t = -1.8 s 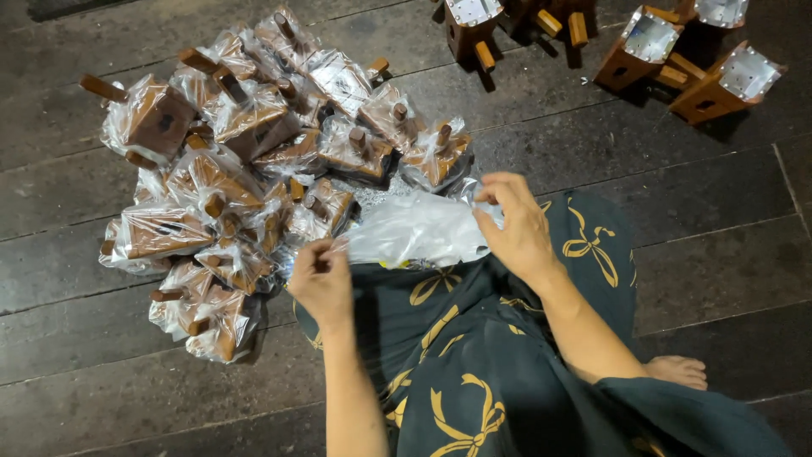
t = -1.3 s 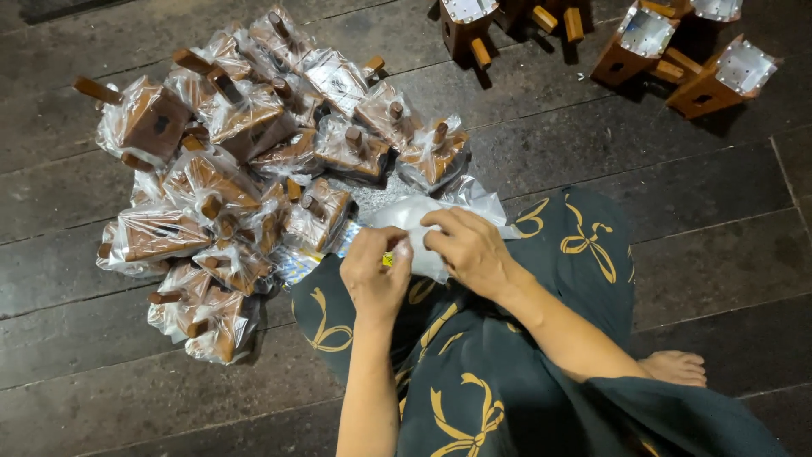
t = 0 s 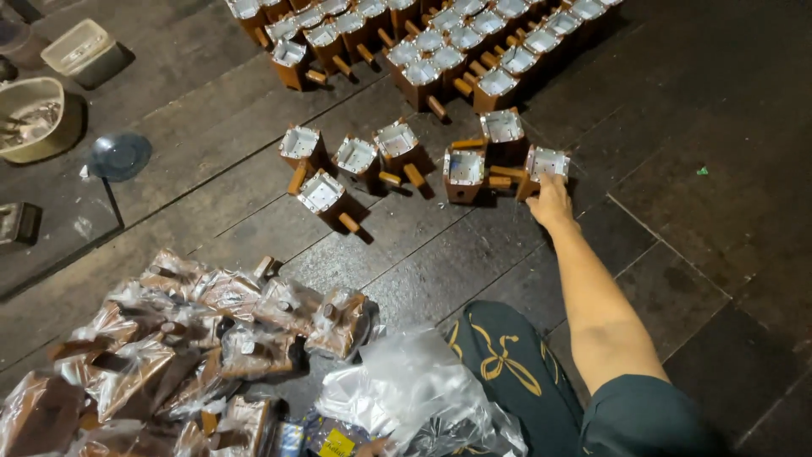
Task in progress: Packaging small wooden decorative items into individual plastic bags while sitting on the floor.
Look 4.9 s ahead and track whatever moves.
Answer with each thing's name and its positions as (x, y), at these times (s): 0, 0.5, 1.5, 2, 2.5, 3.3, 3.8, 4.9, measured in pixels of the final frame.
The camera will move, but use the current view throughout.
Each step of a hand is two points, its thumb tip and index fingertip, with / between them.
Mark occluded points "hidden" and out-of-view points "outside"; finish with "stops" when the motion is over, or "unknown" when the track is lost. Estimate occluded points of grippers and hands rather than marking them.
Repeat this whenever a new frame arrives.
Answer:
wooden holder with metal top and handle: (543, 173) (559, 221) (574, 260) (582, 257) (470, 417) (417, 419) (413, 425) (383, 405)
clear plastic bag: hidden hidden (385, 419) (362, 428) (356, 429) (340, 412) (349, 437) (361, 428)
right hand: (531, 197)/(542, 171) (569, 229)/(566, 222) (553, 276)/(551, 283) (558, 271)/(562, 271) (487, 379)/(438, 365) (442, 438)/(418, 387) (442, 439)/(416, 384) (389, 405)/(376, 364)

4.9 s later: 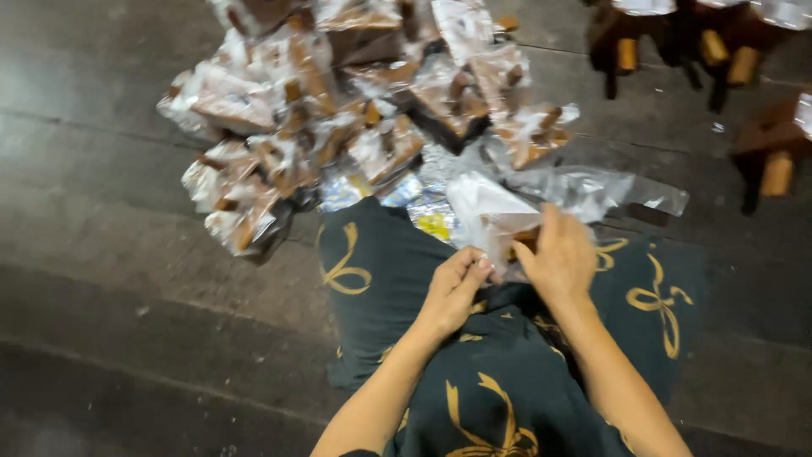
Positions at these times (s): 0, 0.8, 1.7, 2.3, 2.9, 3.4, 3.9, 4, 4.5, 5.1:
wooden holder with metal top and handle: (518, 241) (525, 233) (509, 249) (507, 245) (504, 247) (498, 235) (508, 238) (508, 237) (510, 237) (502, 234)
clear plastic bag: (501, 239) (528, 231) (510, 240) (506, 239) (503, 241) (495, 234) (505, 234) (505, 233) (509, 231) (498, 230)
left hand: (488, 259)/(495, 269) (498, 234)/(490, 235) (501, 214)/(505, 195) (490, 215)/(488, 192) (496, 215)/(502, 205) (455, 218)/(462, 216) (487, 205)/(491, 211) (494, 205)/(497, 211) (503, 216)/(507, 194) (493, 211)/(490, 191)
right hand: (518, 247)/(547, 207) (587, 209)/(589, 209) (503, 211)/(506, 208) (516, 214)/(507, 216) (512, 226)/(499, 212) (536, 226)/(529, 228) (515, 201)/(520, 195) (510, 201)/(519, 194) (503, 211)/(504, 203) (515, 210)/(506, 211)

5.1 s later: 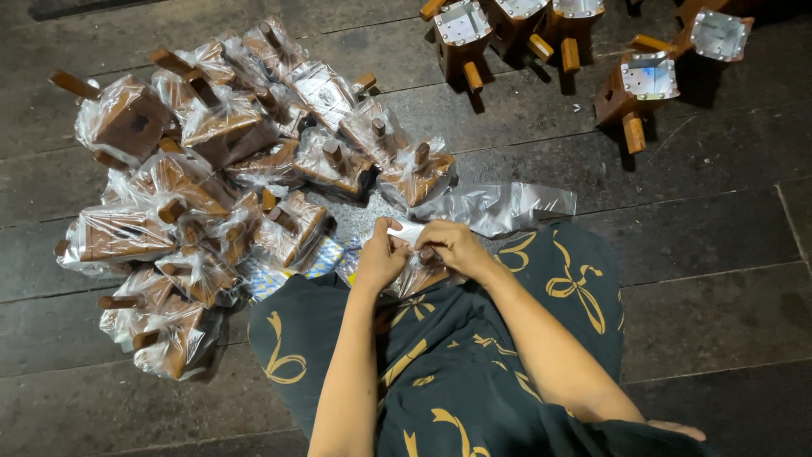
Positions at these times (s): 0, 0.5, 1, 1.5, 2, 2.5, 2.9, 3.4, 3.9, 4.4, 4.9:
wooden holder with metal top and handle: (424, 269) (421, 268) (422, 269) (427, 268) (430, 258) (274, 124) (294, 121) (296, 129) stops
clear plastic bag: (419, 267) (417, 266) (418, 267) (424, 267) (433, 258) (274, 124) (294, 122) (294, 129) stops
clear plastic bag: (505, 206) (505, 206) (505, 206) (505, 206) (505, 206) (505, 206) (505, 206) (433, 243) (444, 245) (452, 206) (452, 209)
left hand: (408, 251)/(399, 233) (401, 245)/(406, 234) (410, 247)/(410, 240) (399, 251)/(398, 248) (418, 260)/(418, 247) (261, 115)/(249, 101) (283, 116)/(266, 101) (384, 217)/(357, 192) (424, 246)/(410, 220) (419, 235)/(424, 243) (400, 223)/(411, 216)
right hand: (427, 243)/(417, 248) (431, 246)/(420, 244) (434, 241)/(418, 244) (439, 240)/(435, 240) (452, 227)/(446, 216) (453, 220)/(446, 211) (509, 197)/(519, 171) (452, 219)/(451, 221) (438, 237)/(444, 232) (467, 192)/(460, 192) (468, 191)/(454, 193)

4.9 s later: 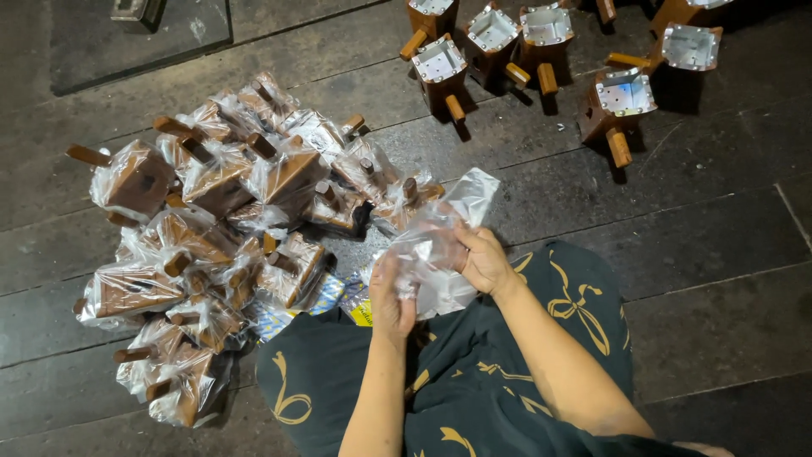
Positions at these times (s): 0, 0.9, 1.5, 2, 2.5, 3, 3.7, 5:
wooden holder with metal top and handle: (615, 105) (615, 105) (615, 105) (615, 105) (615, 105) (615, 105) (615, 105) (462, 307)
clear plastic bag: (438, 239) (404, 274) (404, 283) (405, 276) (387, 269) (400, 267) (435, 264) (382, 301)
left hand: (390, 256)/(402, 248) (400, 260)/(389, 261) (392, 273)/(381, 279) (395, 279)/(384, 280) (348, 282)/(349, 275) (359, 287)/(352, 272) (409, 320)/(412, 317) (382, 302)/(390, 303)
right hand: (453, 219)/(440, 222) (416, 254)/(427, 233) (422, 260)/(426, 264) (409, 273)/(410, 273) (415, 266)/(421, 250) (447, 246)/(430, 236) (542, 192)/(561, 162) (494, 339)/(486, 315)

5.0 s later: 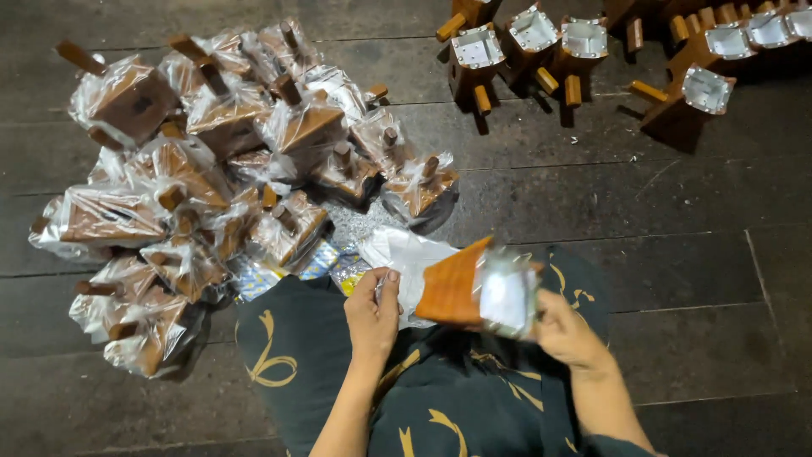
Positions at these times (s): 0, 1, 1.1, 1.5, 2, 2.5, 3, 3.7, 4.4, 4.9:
wooden holder with metal top and handle: (480, 289) (419, 298) (423, 295) (420, 292) (428, 285) (441, 286) (431, 280) (436, 277) (438, 280) (431, 285)
clear plastic bag: (409, 269) (409, 300) (415, 297) (416, 286) (426, 282) (439, 281) (427, 276) (428, 272) (431, 272) (425, 281)
left hand: (394, 273)/(400, 276) (436, 340)/(441, 335) (430, 333)/(437, 326) (383, 307)/(375, 292) (383, 307)/(388, 312) (400, 274)/(408, 283) (396, 254)/(397, 258) (370, 259)/(379, 260) (419, 263)/(414, 240) (422, 266)/(404, 238)
right hand: (504, 325)/(499, 301) (457, 317)/(457, 288) (451, 313)/(455, 294) (444, 300)/(464, 267) (483, 264)/(479, 270) (484, 246)/(485, 244) (449, 255)/(445, 251) (477, 239)/(472, 242) (433, 240)/(426, 241) (434, 242)/(431, 231)

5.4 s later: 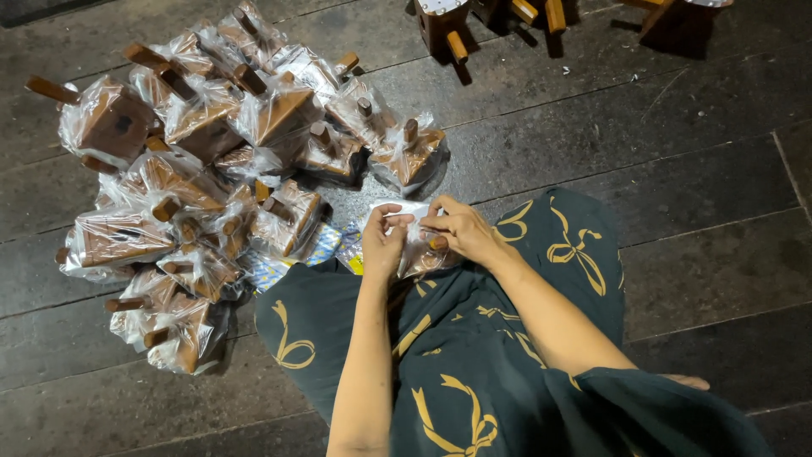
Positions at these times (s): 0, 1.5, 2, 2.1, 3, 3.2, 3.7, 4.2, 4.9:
wooden holder with metal top and handle: (429, 249) (434, 245) (432, 245) (430, 247) (424, 248) (427, 248) (439, 246) (269, 259) (124, 283)
clear plastic bag: (425, 246) (430, 236) (427, 239) (426, 240) (420, 245) (424, 246) (440, 246) (267, 257) (122, 280)
left hand: (404, 229)/(402, 209) (419, 227)/(417, 222) (416, 232)/(414, 211) (409, 229)/(408, 212) (404, 232)/(405, 216) (399, 235)/(397, 220) (425, 255)/(427, 235) (267, 266)/(255, 268) (133, 288)/(89, 294)
right hand: (423, 240)/(419, 228) (426, 215)/(423, 210) (426, 216)/(422, 208) (426, 216)/(421, 204) (426, 229)/(420, 229) (437, 227)/(429, 226) (452, 216)/(445, 205) (452, 205)/(449, 199) (451, 217)/(451, 206)

